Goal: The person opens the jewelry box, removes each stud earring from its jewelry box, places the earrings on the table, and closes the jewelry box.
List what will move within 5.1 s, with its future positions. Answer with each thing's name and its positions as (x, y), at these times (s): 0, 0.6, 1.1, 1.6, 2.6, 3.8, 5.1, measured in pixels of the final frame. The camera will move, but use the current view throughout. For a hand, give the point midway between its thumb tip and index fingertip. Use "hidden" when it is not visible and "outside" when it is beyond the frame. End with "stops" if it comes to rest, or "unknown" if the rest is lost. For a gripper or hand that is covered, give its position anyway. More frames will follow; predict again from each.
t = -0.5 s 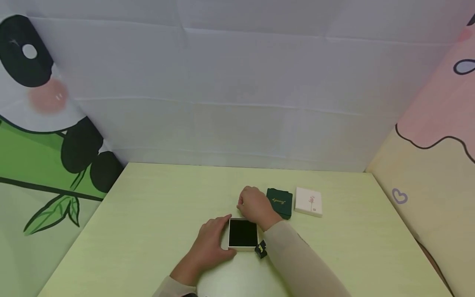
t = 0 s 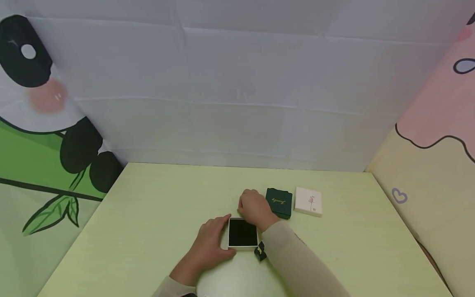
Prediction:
white jewelry box lid with pink flower print: (309, 201) (309, 201) (309, 201) (309, 201) (308, 194) (307, 199) (276, 201)
right hand: (235, 210) (236, 209) (238, 200) (266, 191) (298, 189) (293, 199) (263, 202)

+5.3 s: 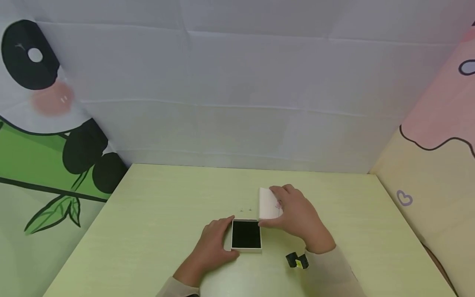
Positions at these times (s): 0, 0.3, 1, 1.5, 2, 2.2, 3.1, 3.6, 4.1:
white jewelry box lid with pink flower print: (272, 204) (259, 215) (252, 224) (248, 229) (246, 231) (246, 232) (244, 234) (244, 234) hidden
right hand: (258, 206) (246, 216) (239, 225) (236, 229) (238, 229) (239, 230) (238, 233) (237, 234) unknown

